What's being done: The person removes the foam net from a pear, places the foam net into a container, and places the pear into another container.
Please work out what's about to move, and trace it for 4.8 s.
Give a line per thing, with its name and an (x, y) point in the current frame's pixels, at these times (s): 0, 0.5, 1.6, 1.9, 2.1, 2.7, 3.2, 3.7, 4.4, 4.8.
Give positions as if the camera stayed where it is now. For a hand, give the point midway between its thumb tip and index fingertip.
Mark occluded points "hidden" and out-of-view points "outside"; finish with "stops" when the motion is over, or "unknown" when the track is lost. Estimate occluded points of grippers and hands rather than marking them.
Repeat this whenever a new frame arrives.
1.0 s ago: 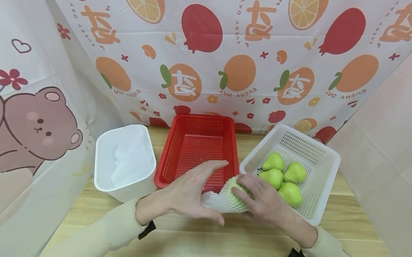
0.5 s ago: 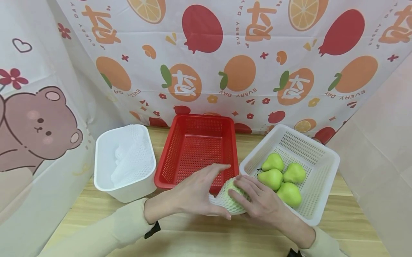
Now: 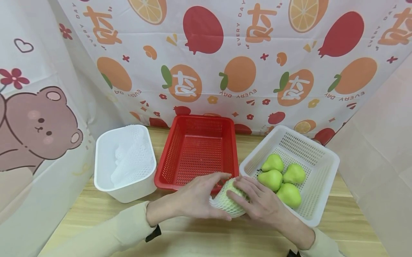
green pear: (231, 198) (228, 201) (226, 195) (227, 196) (228, 197) (230, 199) (233, 197) (238, 193) (256, 184) (264, 181)
white foam net: (227, 201) (225, 203) (221, 198) (222, 199) (223, 200) (226, 202) (226, 201) (220, 195) (195, 180) (177, 166)
left hand: (222, 197) (224, 201) (214, 197) (214, 198) (215, 199) (219, 200) (218, 198) (210, 197) (183, 183) (162, 169)
right hand: (219, 202) (219, 205) (235, 194) (233, 193) (230, 196) (226, 201) (229, 200) (234, 195) (251, 187) (259, 184)

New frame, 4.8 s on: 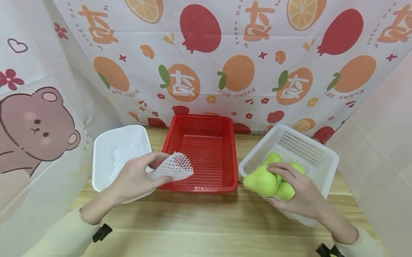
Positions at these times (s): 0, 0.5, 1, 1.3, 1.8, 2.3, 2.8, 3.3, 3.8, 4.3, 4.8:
green pear: (263, 181) (273, 179) (275, 179) (275, 179) (277, 177) (282, 168) (282, 161) (273, 161) (266, 164) (262, 166) (261, 167)
white foam net: (174, 168) (151, 154) (132, 157) (123, 162) (129, 162) stops
left hand: (160, 170) (133, 159) (117, 163) (115, 167) (119, 166) (137, 166) (160, 176) (173, 188) (176, 191) (175, 192) unknown
right hand: (258, 184) (268, 182) (270, 182) (270, 182) (271, 178) (276, 171) (275, 163) (264, 162) (255, 163) (252, 165) (252, 166)

